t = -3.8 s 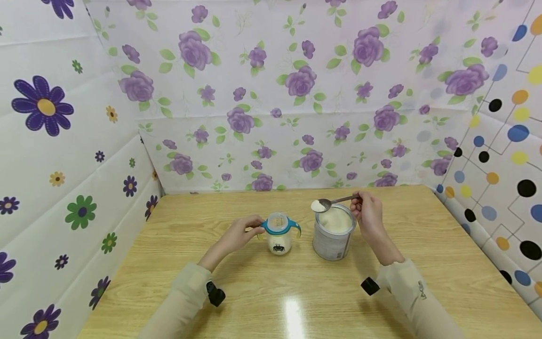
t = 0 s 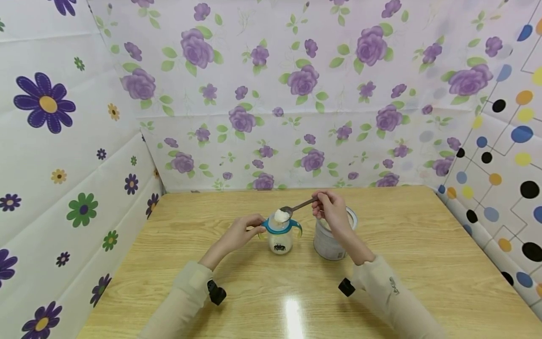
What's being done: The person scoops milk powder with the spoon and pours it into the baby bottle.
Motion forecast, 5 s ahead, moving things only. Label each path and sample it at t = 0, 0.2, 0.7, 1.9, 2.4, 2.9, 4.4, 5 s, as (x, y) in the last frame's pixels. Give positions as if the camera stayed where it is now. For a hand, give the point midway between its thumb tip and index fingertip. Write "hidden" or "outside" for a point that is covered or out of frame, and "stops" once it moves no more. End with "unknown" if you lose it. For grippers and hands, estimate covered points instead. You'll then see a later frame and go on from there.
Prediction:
dark metal spoon: (300, 205) (298, 206) (292, 210) (289, 219) (291, 218) (294, 214) (319, 194) (332, 195)
right hand: (311, 194) (308, 193) (292, 200) (285, 220) (289, 217) (296, 210) (331, 188) (344, 184)

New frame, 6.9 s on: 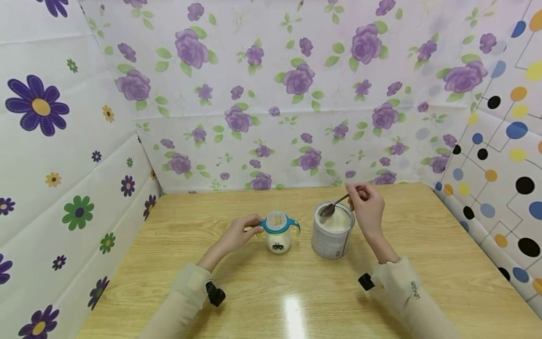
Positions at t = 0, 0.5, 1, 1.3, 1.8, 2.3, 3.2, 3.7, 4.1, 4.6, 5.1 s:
dark metal spoon: (340, 200) (341, 200) (344, 200) (344, 201) (342, 201) (342, 202) (335, 204) (336, 209) (340, 211) (342, 208) (344, 205)
right hand: (343, 187) (337, 191) (338, 189) (340, 189) (339, 190) (338, 194) (331, 198) (338, 200) (344, 197) (351, 194) (353, 193)

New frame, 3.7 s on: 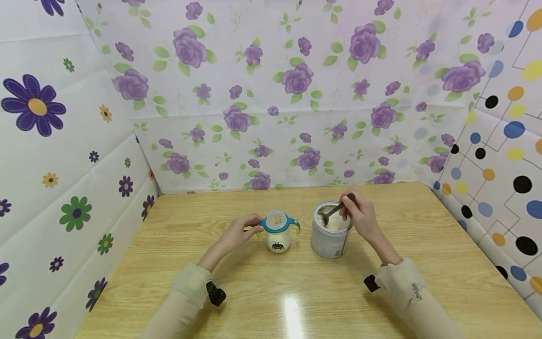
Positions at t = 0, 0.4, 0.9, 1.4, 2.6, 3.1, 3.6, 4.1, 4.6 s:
dark metal spoon: (335, 209) (339, 211) (341, 207) (343, 205) (344, 201) (342, 199) stops
right hand: (337, 199) (343, 196) (350, 194) (352, 193) (354, 189) stops

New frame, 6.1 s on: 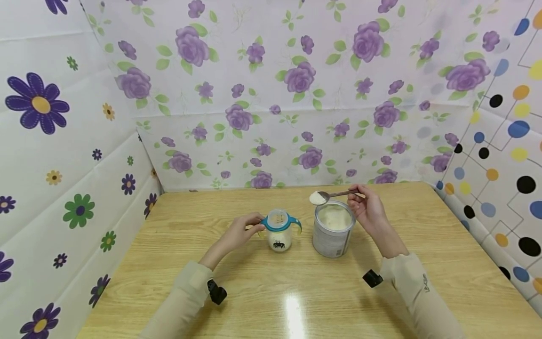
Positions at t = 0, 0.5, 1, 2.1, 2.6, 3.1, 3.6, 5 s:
dark metal spoon: (336, 194) (334, 194) (330, 195) (320, 198) (315, 199) (309, 201) (303, 202) (290, 210)
right hand: (350, 185) (347, 186) (343, 187) (332, 189) (326, 189) (321, 190) (313, 191) (290, 200)

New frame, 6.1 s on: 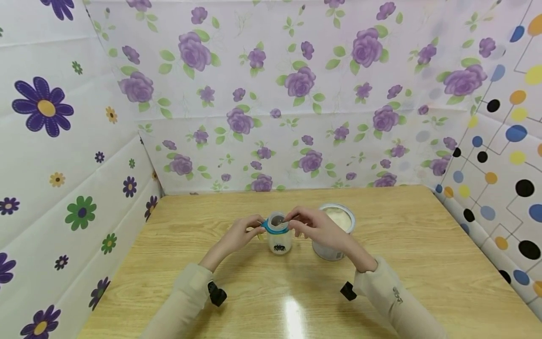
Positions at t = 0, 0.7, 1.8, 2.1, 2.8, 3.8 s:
dark metal spoon: (287, 219) (292, 213) (296, 208) (298, 207) (304, 208) (314, 206)
right hand: (285, 220) (292, 210) (302, 199) (305, 198) (311, 195) (323, 191)

